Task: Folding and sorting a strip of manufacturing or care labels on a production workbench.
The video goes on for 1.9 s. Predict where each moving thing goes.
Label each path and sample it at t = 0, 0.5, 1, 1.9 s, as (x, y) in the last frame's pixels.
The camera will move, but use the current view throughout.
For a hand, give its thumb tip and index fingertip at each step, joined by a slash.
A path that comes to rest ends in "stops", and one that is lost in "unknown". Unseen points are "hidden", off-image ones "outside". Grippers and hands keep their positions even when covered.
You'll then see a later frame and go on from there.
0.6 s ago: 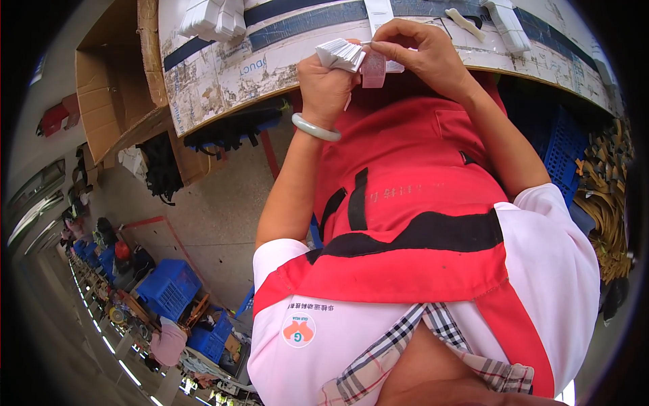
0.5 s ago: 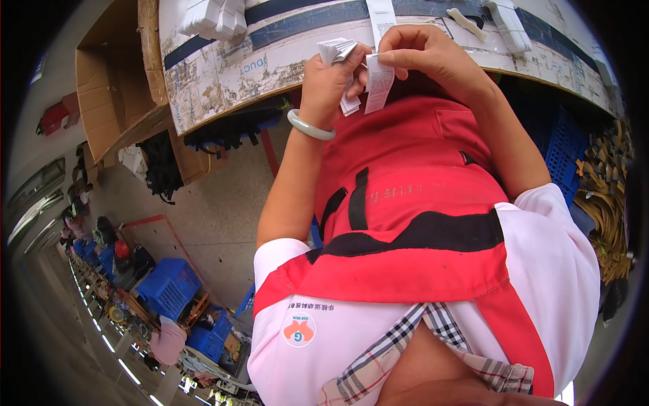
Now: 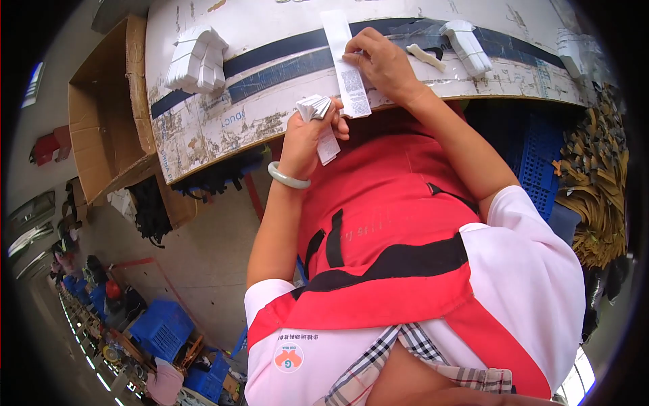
white printed care label: hidden (344, 111) (337, 123) (332, 151)
left hand: (333, 106)/(341, 105) (332, 97)/(317, 70) (323, 106)/(324, 92) (334, 112)/(343, 120)
right hand: (350, 57)/(352, 51) (345, 72)/(349, 66) (344, 93)/(341, 85) (341, 111)/(334, 102)

